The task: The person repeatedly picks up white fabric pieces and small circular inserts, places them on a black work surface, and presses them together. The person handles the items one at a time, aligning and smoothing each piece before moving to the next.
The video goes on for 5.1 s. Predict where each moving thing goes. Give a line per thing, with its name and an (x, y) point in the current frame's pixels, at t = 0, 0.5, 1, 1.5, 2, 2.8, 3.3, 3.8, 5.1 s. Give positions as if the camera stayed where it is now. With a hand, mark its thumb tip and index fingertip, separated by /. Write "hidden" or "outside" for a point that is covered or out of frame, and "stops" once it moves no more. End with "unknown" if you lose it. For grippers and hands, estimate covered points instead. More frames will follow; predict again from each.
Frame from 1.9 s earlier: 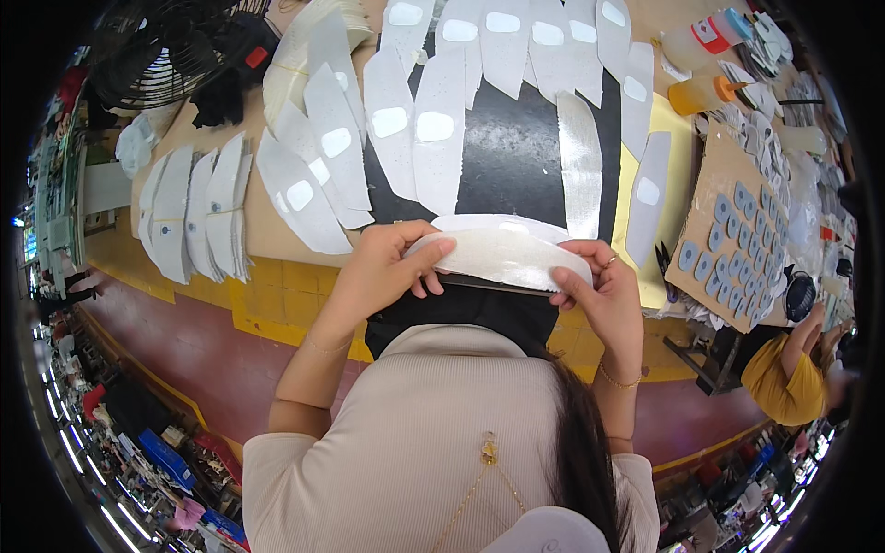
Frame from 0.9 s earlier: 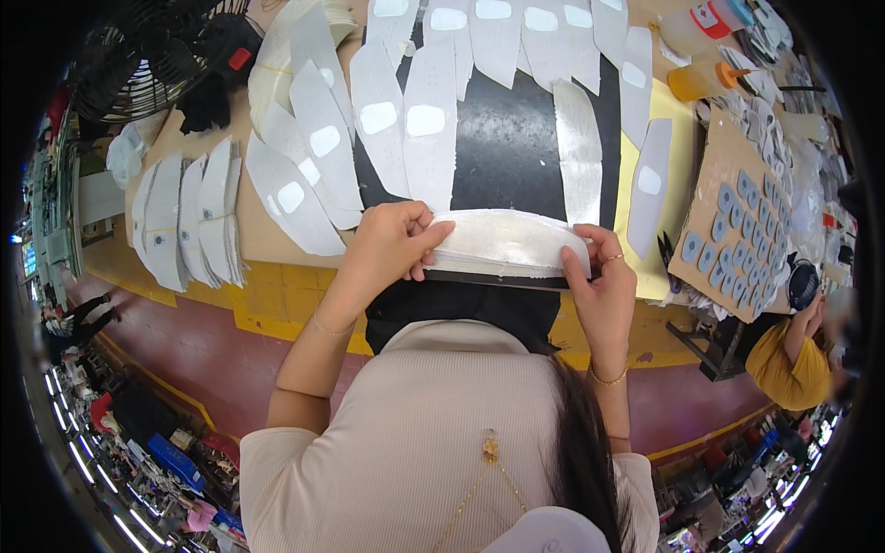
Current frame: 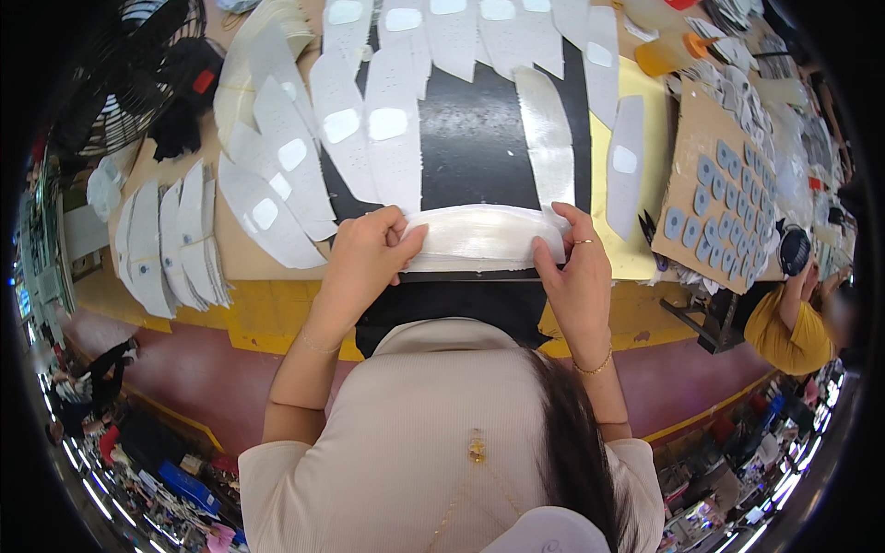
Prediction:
glossy cream fabric strip: (548, 138) (548, 138) (548, 138) (548, 138) (548, 138) (548, 138) (535, 152) (667, 181) (479, 258)
grey fabric piece with white patch: (393, 127) (393, 127) (393, 127) (393, 127) (393, 127) (393, 127) (393, 127) (410, 98) (479, 223)
left hand: (424, 229)/(400, 249) (422, 250)/(415, 216) (483, 293)/(496, 242) unknown
right hand: (542, 242)/(557, 209) (575, 246)/(586, 236) (552, 253)/(566, 250) (561, 243)/(571, 249) (544, 248)/(551, 227) (582, 245)/(610, 201) (564, 163)/(567, 146) (684, 196)/(694, 176) (545, 259)/(549, 263)

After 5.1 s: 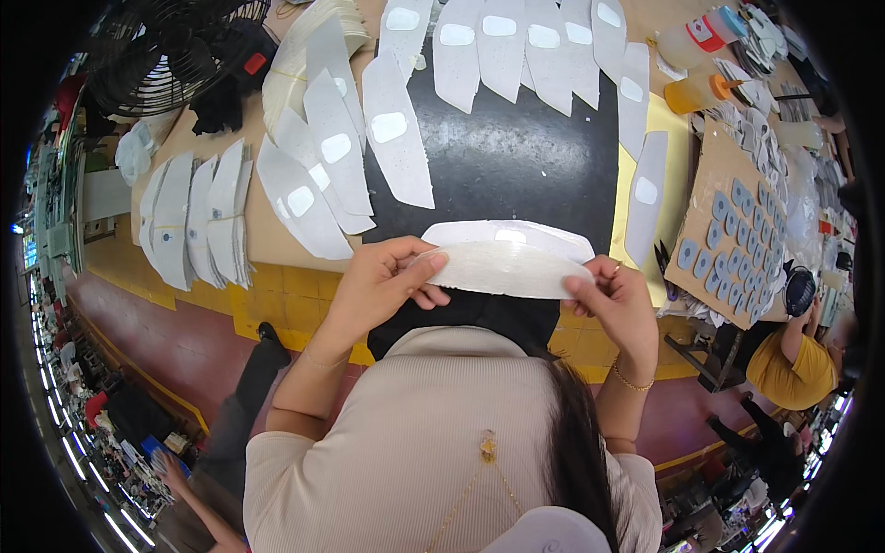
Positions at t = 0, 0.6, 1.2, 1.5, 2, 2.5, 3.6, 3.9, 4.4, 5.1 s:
glossy cream fabric strip: (503, 270) (506, 254) (508, 253) (506, 253) (504, 253) (507, 244) (507, 244) (504, 251) (504, 262) (512, 265)
stack of layered fabric pieces: (509, 241) (509, 241) (509, 241) (509, 241) (509, 241) (509, 241) (509, 241) (508, 261) (508, 267) (515, 270)
left hand: (444, 257)/(449, 265) (448, 241)/(431, 257) (449, 241)/(431, 256) (450, 240)/(430, 255) (434, 244)/(407, 238) (489, 274)/(490, 219) (478, 291)/(482, 216) (479, 290)/(496, 219) (475, 287)/(491, 237) (482, 287)/(502, 236)
right hand: (566, 277)/(568, 281) (567, 258)/(572, 273) (567, 258)/(575, 274) (567, 259)/(574, 273) (592, 260)/(609, 261) (471, 293)/(476, 235) (523, 297)/(549, 230) (522, 294)/(538, 229) (524, 293)/(535, 242) (520, 296)/(536, 246)

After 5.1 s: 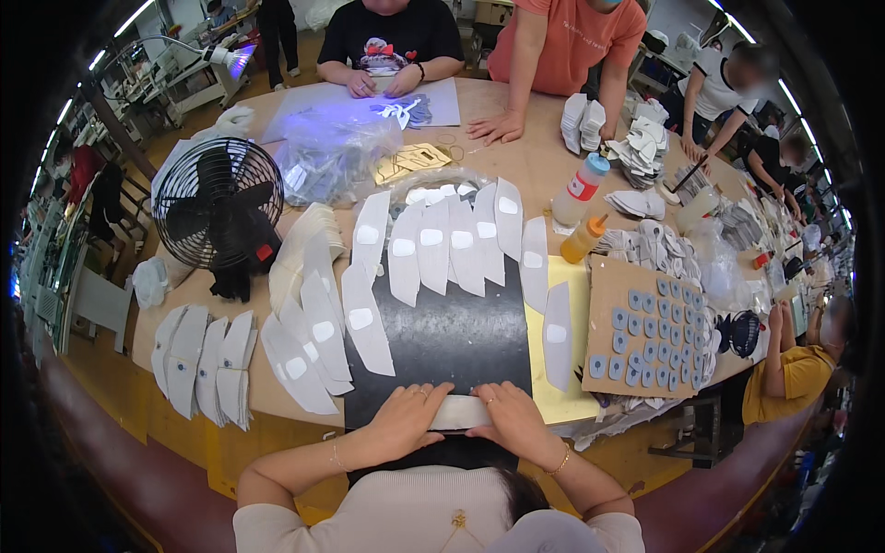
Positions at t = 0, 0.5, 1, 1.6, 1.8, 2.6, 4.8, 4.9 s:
glossy cream fabric strip: (460, 412) hidden hidden hidden (469, 376) (429, 368) stops
stack of layered fabric pieces: (460, 412) (464, 390) (463, 393) (465, 393) (468, 377) (429, 370) stops
left hand: (438, 431)/(447, 390) (441, 401)/(442, 382) (438, 401)/(438, 387) (436, 400)/(439, 385) (438, 385)/(437, 364) (307, 279)/(308, 254) (311, 304)/(323, 285) (313, 306)/(324, 285)
right hand: (470, 434)/(475, 394) (481, 404)/(479, 385) (482, 404)/(486, 389) (485, 402)/(494, 387) (501, 372)/(511, 357) (455, 336)/(455, 322) (332, 257)/(329, 244) (335, 254)/(331, 242)

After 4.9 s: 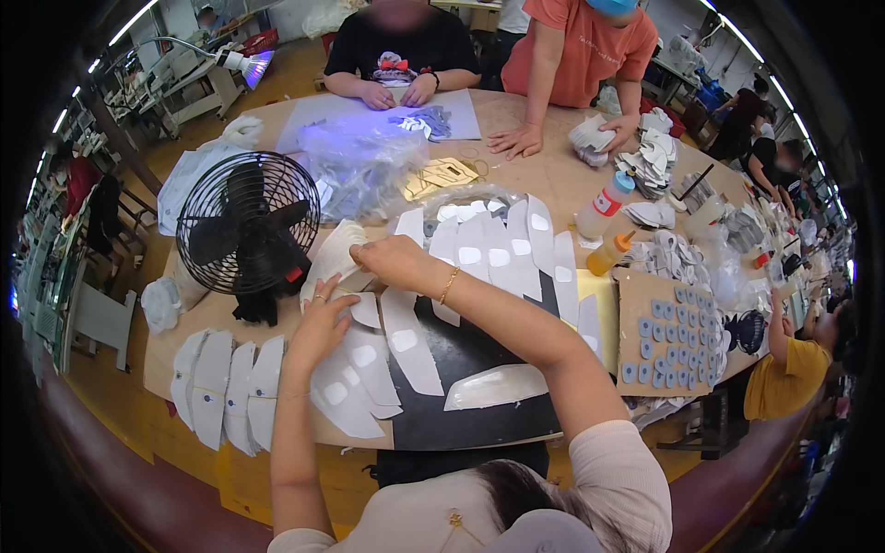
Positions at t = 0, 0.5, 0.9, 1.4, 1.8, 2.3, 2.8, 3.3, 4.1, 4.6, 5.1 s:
bunch of cream fabric strips: (337, 257) (446, 131) (468, 352) (491, 378) (480, 387) (460, 381) (487, 397) (476, 399) (353, 335) (314, 258) (319, 263)
glossy cream fabric strip: hidden hidden hidden hidden (554, 364) (519, 329) stops
glossy cream fabric strip: hidden hidden hidden hidden hidden hidden hidden (489, 413) (529, 447) (538, 430) (489, 359)
left hand: (346, 323)/(356, 301) (353, 309)/(348, 276) (440, 327)/(464, 294) (517, 385)/(517, 364) (469, 349)/(504, 366) (449, 362)/(476, 355) (487, 382)/(502, 360) (475, 378)/(482, 359) (323, 321)/(335, 290) (286, 290)/(296, 285) (518, 400)/(530, 361)
right hand: (368, 270)/(363, 258) (509, 135)/(510, 123) (534, 319)/(532, 305) (542, 370)/(558, 331) (599, 359)/(607, 347) (563, 327)/(581, 303) (525, 371)/(536, 361) (498, 443)/(510, 435) (559, 451)/(562, 443) (575, 407)/(588, 394) (530, 364)/(533, 359)

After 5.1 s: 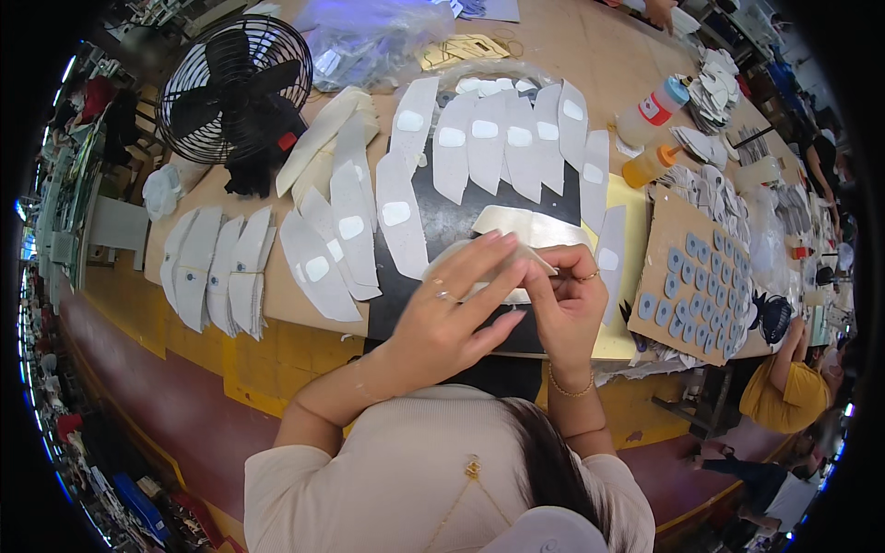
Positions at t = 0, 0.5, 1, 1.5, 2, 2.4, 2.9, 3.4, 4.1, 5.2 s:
glossy cream fabric strip: (477, 249) (455, 273) (508, 263) (489, 287) (504, 267) (470, 241) (430, 236) (318, 205) (408, 225) (569, 296)
clear backing film: hidden hidden hidden hidden hidden (529, 302) (529, 322) (731, 410) hidden hidden
left hand: (506, 308)/(525, 260) (496, 271)/(515, 225) (495, 285)/(515, 245) (497, 294)/(511, 266) (486, 267)/(496, 263) (393, 207)/(418, 201) (322, 186)/(342, 164) (259, 176)/(282, 150) (359, 170)/(384, 149) (421, 245)/(386, 214)
right hand: (527, 265)/(533, 261) (516, 264)/(515, 255) (514, 271)/(514, 268) (512, 287)/(513, 283) (506, 278)/(518, 281) (551, 306)/(561, 324) (535, 333)/(556, 330) (733, 412)/(735, 412) (650, 319)/(647, 324) (562, 310)/(558, 288)

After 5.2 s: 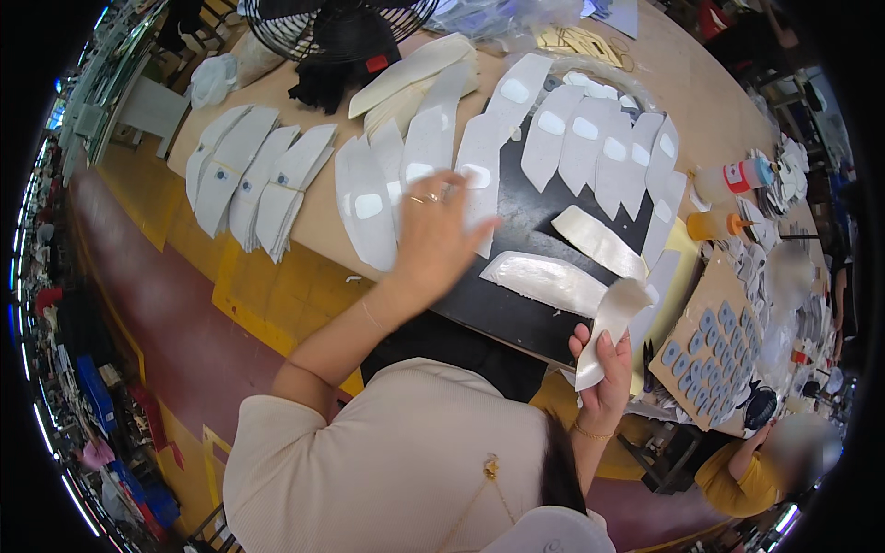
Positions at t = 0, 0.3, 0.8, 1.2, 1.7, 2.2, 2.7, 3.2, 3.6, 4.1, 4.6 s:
grey fabric piece with white patch: (477, 177) (477, 177) (490, 184) (556, 301) (561, 287) (562, 285) (575, 288) (575, 288) hidden hidden hidden
glossy cream fabric strip: (613, 321) (605, 299) (661, 308) (680, 336) (679, 332) (632, 305) (596, 326) (553, 310) (553, 297) stops
left hand: (494, 219)/(469, 175) (464, 206)/(440, 167) (476, 200)/(486, 157) (538, 292)/(557, 273) (547, 278)/(556, 259) (540, 306)/(584, 254) (569, 314)/(589, 232) (507, 282)/(499, 289) (512, 274)/(495, 280) stops
right hand: (604, 332)/(603, 309) (594, 326)/(598, 299) (638, 327)/(652, 308) (658, 348)/(669, 334) (657, 355)/(668, 339) (640, 313)/(628, 312) (613, 331)/(606, 324) (601, 327)/(597, 337) (599, 312)/(597, 325) stops

